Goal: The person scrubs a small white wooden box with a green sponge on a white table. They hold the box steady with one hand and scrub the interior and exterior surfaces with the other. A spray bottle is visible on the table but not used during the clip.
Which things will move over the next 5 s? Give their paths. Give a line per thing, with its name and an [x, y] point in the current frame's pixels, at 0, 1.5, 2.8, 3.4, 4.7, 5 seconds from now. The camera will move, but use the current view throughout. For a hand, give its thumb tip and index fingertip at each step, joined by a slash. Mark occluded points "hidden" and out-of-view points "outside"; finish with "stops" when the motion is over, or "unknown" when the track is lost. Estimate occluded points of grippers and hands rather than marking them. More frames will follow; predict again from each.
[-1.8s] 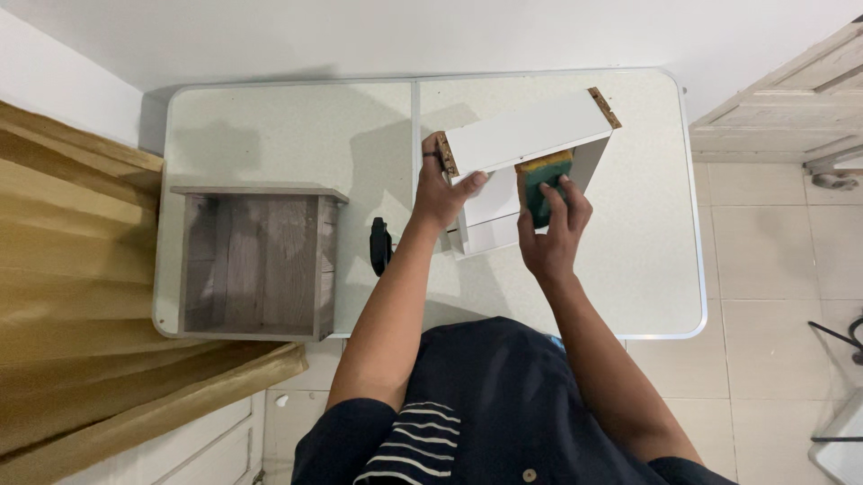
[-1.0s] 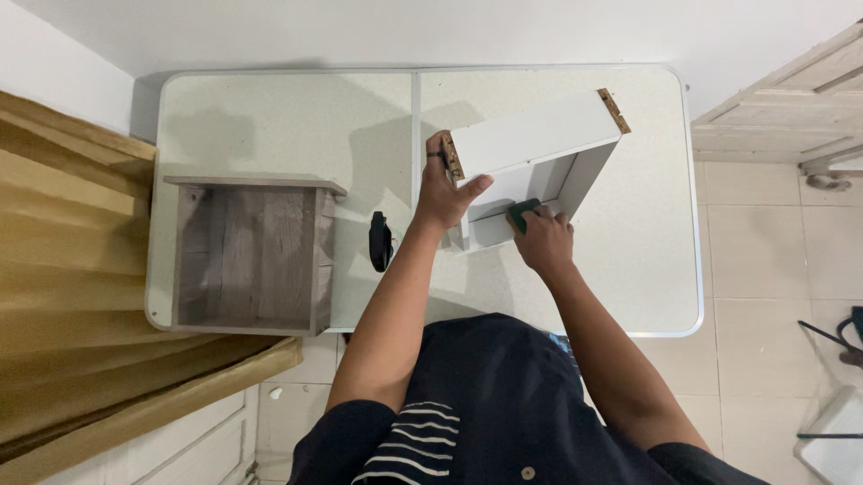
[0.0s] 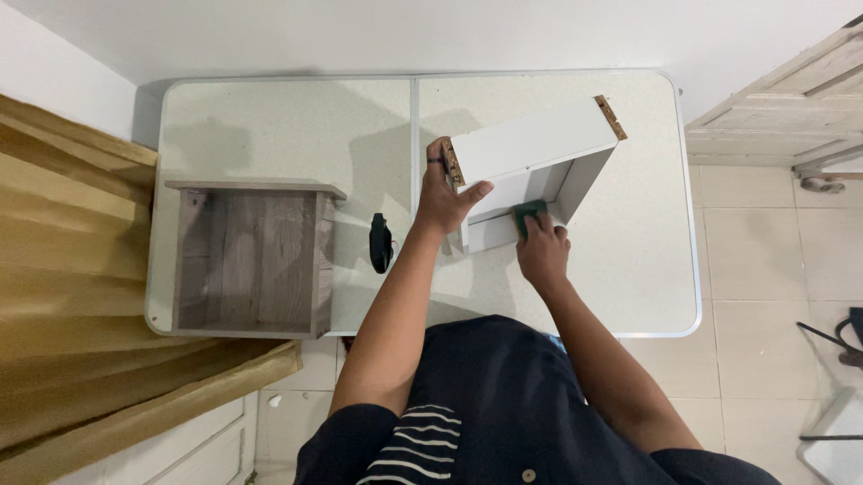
small white wooden box: [531, 170] [533, 174] [510, 166] [507, 159] [525, 132] [522, 133]
green and orange sponge: [530, 218] [498, 237] [546, 268] [583, 246] [540, 267] [541, 249]
left hand: [493, 185]/[456, 138] [499, 190]/[460, 143] [472, 158]/[435, 151] [480, 172]/[447, 143] [588, 208]/[564, 171] [573, 210]/[556, 172]
right hand: [521, 240]/[527, 216] [496, 259]/[497, 239] [562, 272]/[550, 255] [600, 251]/[574, 235] [533, 290]/[544, 261] [528, 270]/[542, 241]

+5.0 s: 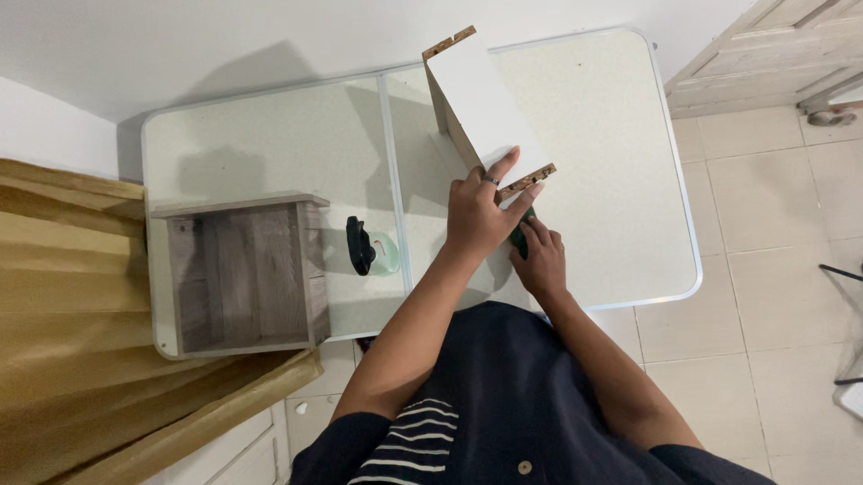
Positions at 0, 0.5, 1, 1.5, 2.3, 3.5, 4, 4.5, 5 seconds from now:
green and orange sponge: [523, 232] [524, 225] [517, 234] [531, 265] [522, 261] [527, 225] [515, 229] [524, 229] [522, 224]
green spray bottle with black trigger: [369, 248] [369, 248] [369, 248] [369, 248] [483, 284] [408, 248] stops
left hand: [537, 190]/[514, 154] [532, 183]/[518, 152] [505, 208]/[472, 166] [388, 268]/[332, 261] [484, 296]/[493, 276] [424, 274]/[373, 226] [353, 254]/[334, 227] [506, 201]/[521, 149] [516, 206]/[534, 159]
right hand: [513, 254]/[522, 223] [517, 251]/[525, 221] [515, 260]/[523, 229] [556, 261]/[521, 252] [545, 259]/[516, 244] [523, 250]/[532, 225] [515, 256]/[517, 231] [527, 256]/[530, 230] [524, 251]/[529, 225]

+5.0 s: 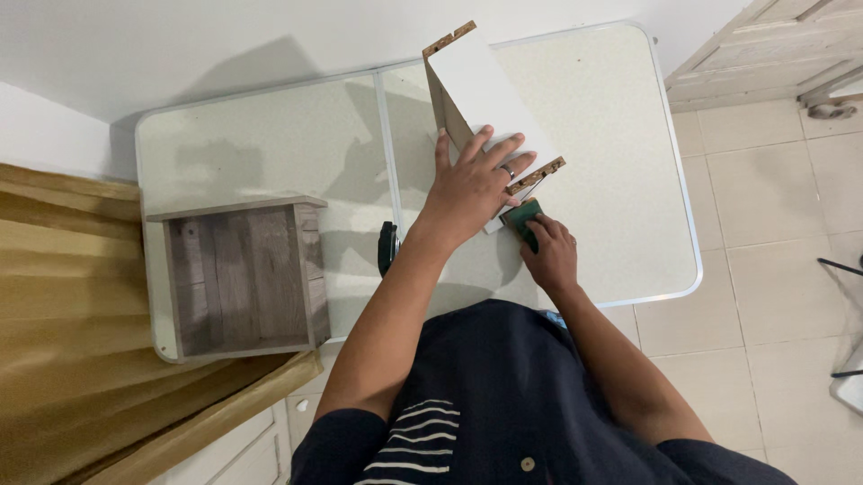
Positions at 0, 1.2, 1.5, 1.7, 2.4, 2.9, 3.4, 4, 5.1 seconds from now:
small white wooden box: [488, 121] [489, 127] [491, 128] [490, 138] [503, 148] [518, 166] [515, 155] [513, 151] [511, 149]
green and orange sponge: [523, 222] [530, 221] [534, 226] [530, 229] [544, 225] [554, 220] [519, 224] [501, 233] [481, 242]
left hand: [516, 205]/[533, 158] [532, 211]/[537, 156] [559, 198]/[550, 141] [518, 180]/[500, 106] [491, 169]/[462, 89] [502, 195]/[465, 131] [497, 166]/[452, 116] [498, 158]/[453, 103] [497, 155]/[450, 101]
right hand: [525, 249]/[530, 223] [531, 249]/[536, 224] [532, 255]/[537, 228] [535, 257]/[536, 232] [541, 250]/[549, 226] [542, 239]/[558, 219] [514, 250]/[522, 223] [500, 262]/[503, 233] [483, 267]/[486, 245]

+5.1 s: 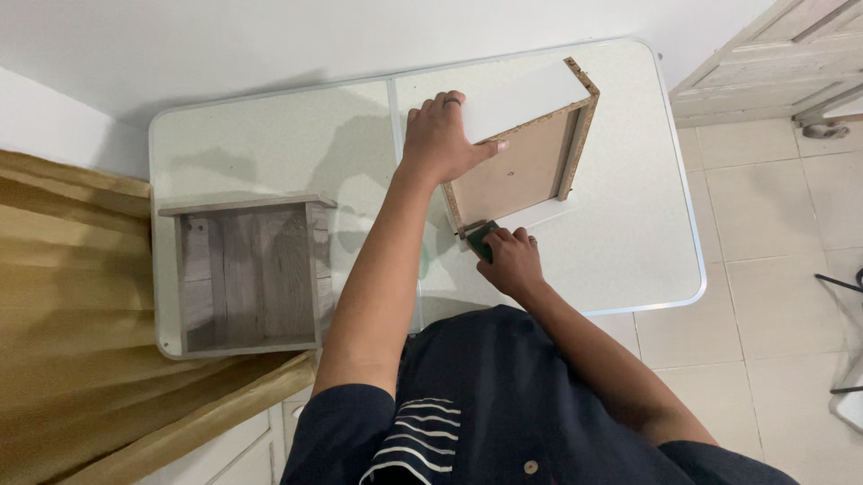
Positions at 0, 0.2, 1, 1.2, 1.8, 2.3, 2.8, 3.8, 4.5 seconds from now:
green and orange sponge: [483, 241] [477, 244] [506, 237] [508, 236] [508, 201] [507, 206] [484, 225] [493, 253] [516, 215]
left hand: [503, 152]/[459, 99] [501, 150]/[457, 97] [506, 151]/[454, 99] [507, 141]/[452, 100] [494, 134]/[444, 95] [495, 133]/[444, 96] [497, 134]/[446, 98] [481, 147]/[446, 95] [480, 149]/[450, 96]
right hand: [485, 265]/[488, 244] [480, 272]/[480, 246] [514, 263]/[512, 237] [517, 262]/[521, 224] [514, 222]/[524, 190] [509, 228]/[523, 197] [494, 247]/[499, 214] [499, 274]/[498, 246] [515, 235]/[526, 215]

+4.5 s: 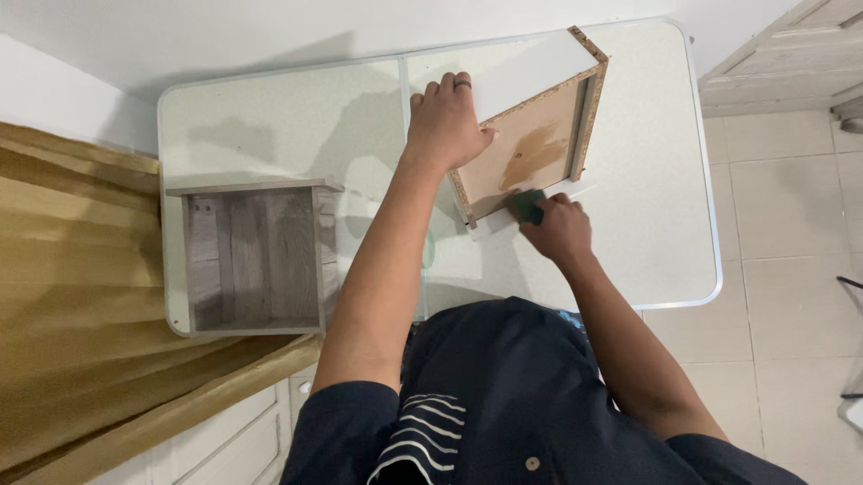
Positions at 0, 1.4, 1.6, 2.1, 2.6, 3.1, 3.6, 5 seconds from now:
green and orange sponge: [526, 206] [545, 201] [535, 206] [540, 206] [546, 213] [551, 208] [561, 202] [474, 244]
left hand: [492, 136]/[462, 79] [495, 140]/[463, 83] [502, 140]/[464, 82] [506, 131]/[464, 82] [511, 136]/[466, 88] stops
right hand: [523, 227]/[536, 207] [540, 225]/[554, 202] [534, 226]/[546, 201] [537, 224]/[549, 204] [549, 234]/[557, 209] [547, 229]/[557, 205] [562, 220]/[570, 197] [484, 269]/[474, 242]

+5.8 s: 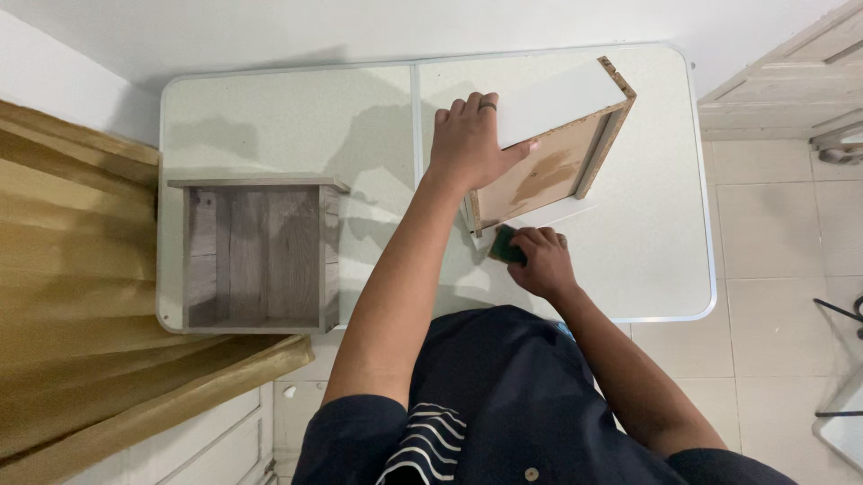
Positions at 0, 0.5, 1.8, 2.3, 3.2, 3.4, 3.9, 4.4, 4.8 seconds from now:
green and orange sponge: [507, 245] [511, 233] [556, 212] [562, 209] [596, 212] [589, 221] [522, 244] [485, 268] [522, 249]
right hand: [516, 264]/[514, 242] [504, 254]/[517, 231] [555, 237]/[561, 211] [557, 229]/[563, 205] [596, 209]/[611, 203] [605, 213]/[602, 214] [524, 242]/[536, 238] [499, 293]/[481, 273] [534, 266]/[528, 253]

